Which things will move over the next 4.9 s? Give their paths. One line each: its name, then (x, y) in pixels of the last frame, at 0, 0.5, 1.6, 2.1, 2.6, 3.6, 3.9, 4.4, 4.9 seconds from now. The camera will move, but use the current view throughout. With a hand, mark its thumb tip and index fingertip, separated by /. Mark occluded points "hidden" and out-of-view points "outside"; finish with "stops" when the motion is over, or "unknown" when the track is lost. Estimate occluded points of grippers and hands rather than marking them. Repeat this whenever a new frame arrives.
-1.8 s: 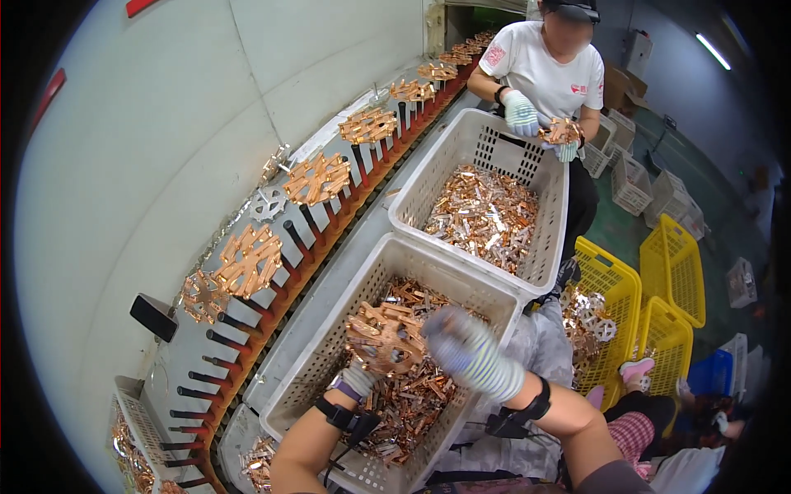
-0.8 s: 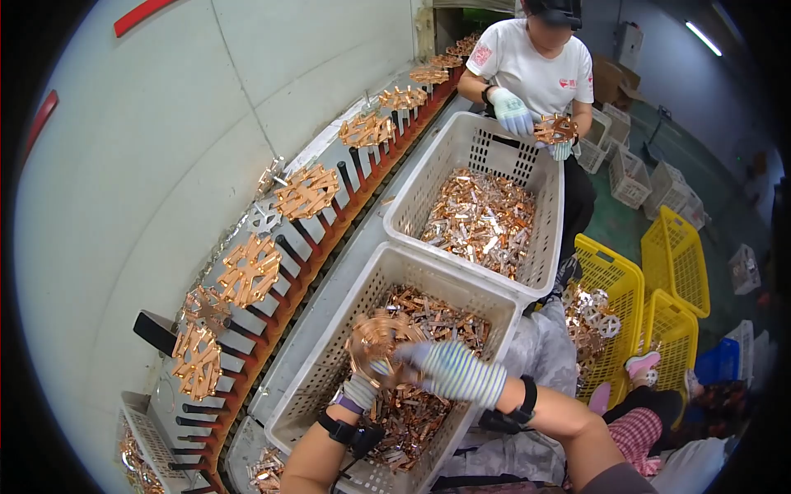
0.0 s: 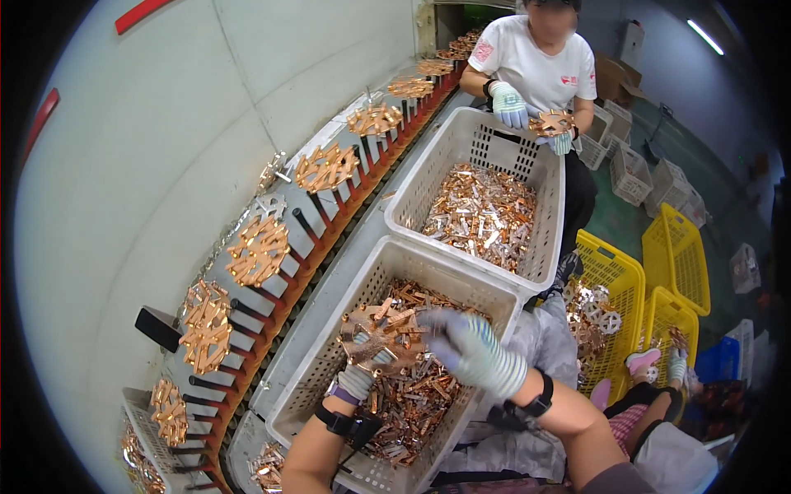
round copper-colored fixture disc: (384, 336) (388, 338) (401, 364) (386, 345) (568, 307) hidden hidden hidden hidden
round copper-colored fixture disc: hidden hidden (431, 99) (431, 99) (431, 99) (431, 99) (431, 99) (364, 165) (520, 287)
left hand: (374, 329)/(406, 318) (401, 349)/(406, 330) (414, 367)/(414, 343) (413, 342)/(420, 319) (394, 332)/(384, 308) (395, 303)/(393, 292) (424, 219)/(404, 200) (352, 181)/(360, 187) (426, 278)/(462, 264)
right hand: (425, 345)/(420, 327) (441, 333)/(428, 320) (404, 394)/(393, 377) (441, 363)/(445, 329) (536, 321)/(522, 295) (500, 395)/(489, 376) (515, 382)/(503, 366) (506, 377)/(487, 361) (554, 313)/(537, 288)

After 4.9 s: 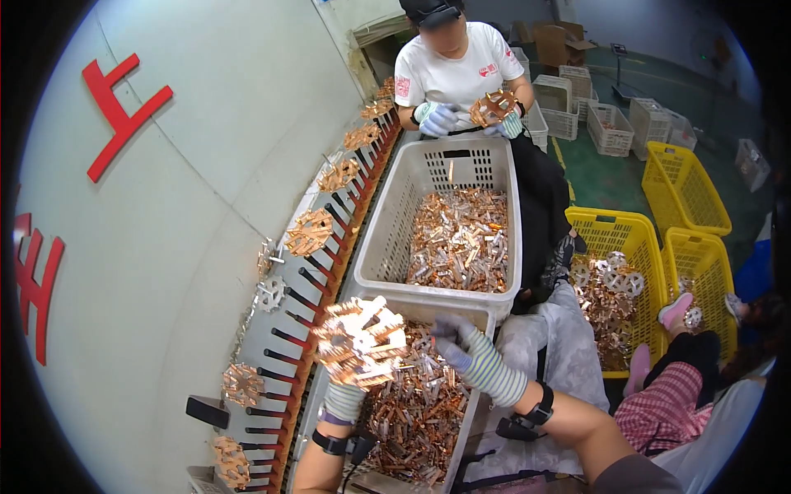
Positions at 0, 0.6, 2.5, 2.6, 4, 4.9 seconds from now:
round copper-colored fixture disc: (361, 341) (345, 383) hidden hidden (317, 371) (338, 377)
left hand: (343, 335)/(371, 317) (354, 371)/(379, 359) (569, 317)/(556, 270) (561, 326)/(549, 282) (382, 386)/(360, 358) (384, 382)/(373, 359)
right hand: (439, 345)/(433, 323) (381, 368)/(385, 351) (420, 357)/(413, 340) (418, 363)/(411, 345) (383, 366)/(388, 357) (383, 371)/(386, 360)

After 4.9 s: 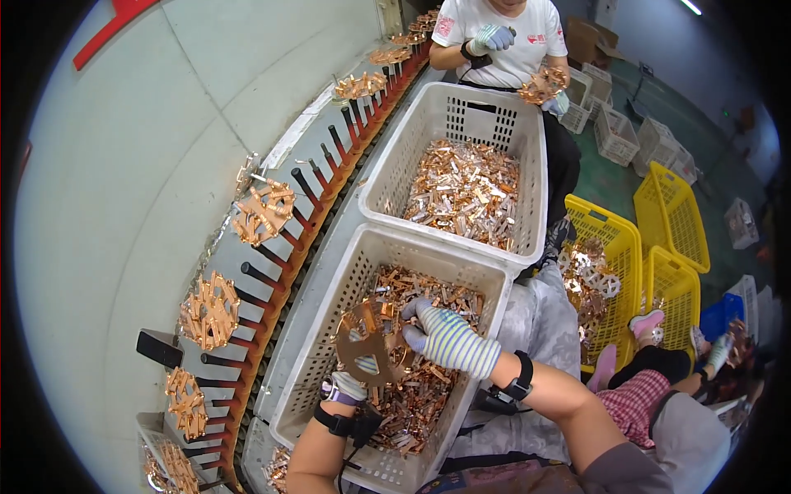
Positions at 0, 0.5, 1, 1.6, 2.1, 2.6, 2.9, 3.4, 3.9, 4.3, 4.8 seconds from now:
round copper-colored fixture disc: (374, 342) (364, 336) (382, 343) (380, 330) (377, 334) (372, 344) (381, 352) (366, 355) (401, 355) (663, 241) hidden
left hand: (396, 344)/(385, 312) (388, 351)/(384, 326) (400, 356)/(406, 335) (399, 362)/(387, 315) (399, 359)/(383, 318) (343, 330)/(382, 316) (403, 363)/(399, 332) (397, 363)/(394, 329) (414, 370)/(416, 343) (435, 349)/(428, 319) (335, 200)/(331, 193)
right hand: (409, 331)/(411, 316) (417, 346)/(408, 334) (404, 379)/(390, 369) (400, 356)/(394, 343) (398, 348)/(402, 332) (398, 346)/(389, 330) (394, 366)/(383, 353) (438, 322)/(425, 316) (419, 385)/(405, 366) (623, 245)/(600, 237) (500, 358)/(498, 340)

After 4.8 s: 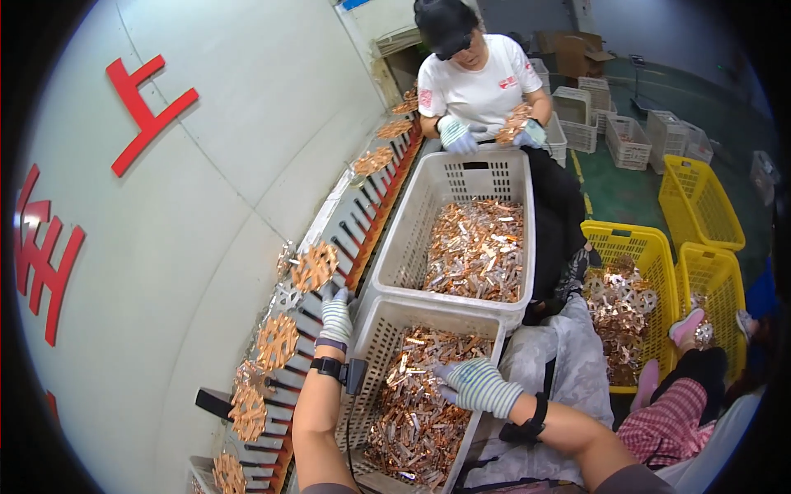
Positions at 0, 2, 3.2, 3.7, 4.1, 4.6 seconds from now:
round copper-colored fixture disc: (314, 267) (336, 398) (356, 386) (364, 392) (351, 396) (362, 396)
left hand: (340, 288)/(339, 282) (403, 416)/(405, 397) (391, 393)/(397, 388) (411, 405)/(400, 402) (389, 392)/(400, 386) (387, 386)/(398, 381)
right hand: (444, 388)/(447, 376) (361, 404)/(359, 394) (389, 389)/(393, 375) (379, 399)/(378, 394) (367, 389)/(360, 377) (366, 386)/(358, 374)

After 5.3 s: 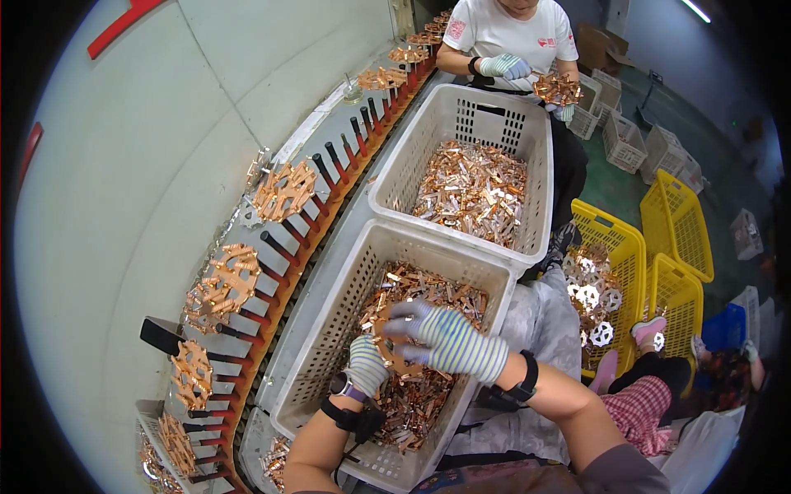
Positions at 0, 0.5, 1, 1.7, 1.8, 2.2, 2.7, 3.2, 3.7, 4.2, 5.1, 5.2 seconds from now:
round copper-colored fixture disc: (398, 338) (395, 330) (381, 337) (438, 347) (490, 308) hidden hidden hidden hidden hidden hidden hidden
round copper-colored fixture disc: hidden hidden (417, 51) (417, 51) (417, 51) (417, 51) (417, 51) (391, 84) (345, 119) (293, 163) (423, 311) (429, 301)
left hand: (383, 332)/(397, 328) (377, 325)/(391, 317) (411, 360)/(407, 334) (433, 368)/(438, 340) (444, 353)/(447, 321) (473, 305)/(471, 292) (479, 193)/(473, 177) (407, 119)/(402, 86) (375, 142)/(364, 128) (332, 179)/(327, 175) (402, 291)/(412, 291) (381, 289)/(390, 280)
right hand: (407, 343)/(395, 324) (421, 310)/(414, 305) (432, 341)/(414, 339) (443, 370)/(424, 349) (483, 343)/(475, 313) (601, 267)/(583, 249) (536, 342)/(535, 328) (520, 339)/(519, 320) (501, 341)/(497, 317) (499, 353)/(493, 328) (435, 335)/(433, 317) (432, 327)/(436, 317)

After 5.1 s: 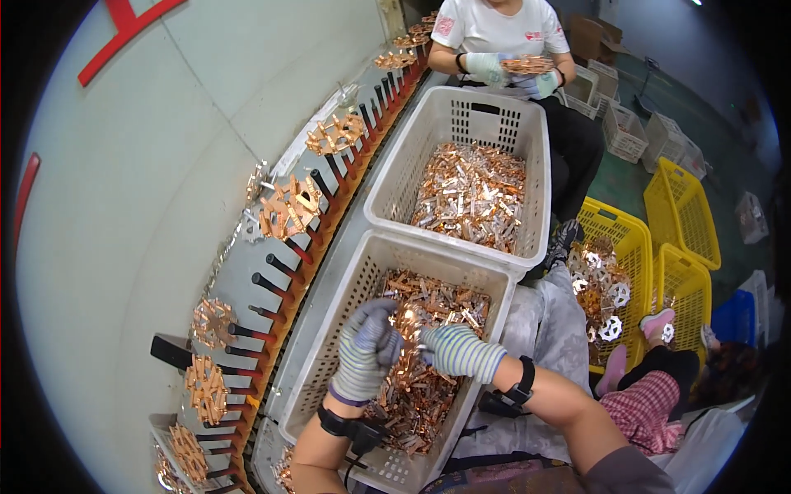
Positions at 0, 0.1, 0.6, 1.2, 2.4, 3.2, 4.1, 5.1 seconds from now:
round copper-colored fixture disc: (410, 329) (415, 319) (399, 360) (400, 354) (412, 338) (417, 358) (423, 362) (426, 354)
left hand: (382, 315)/(395, 313) (363, 314)/(373, 303) (407, 356)/(406, 344) (395, 339)/(403, 330) (405, 341)/(403, 317) (432, 379)/(428, 343) (418, 413)/(405, 363) (424, 401)/(424, 347)
right hand: (424, 350)/(423, 332) (421, 342)/(426, 332) (408, 365)/(410, 350) (410, 365)/(412, 353) (413, 350)/(419, 349) (420, 366)/(415, 359) (433, 369)/(420, 362) (428, 367)/(424, 364)

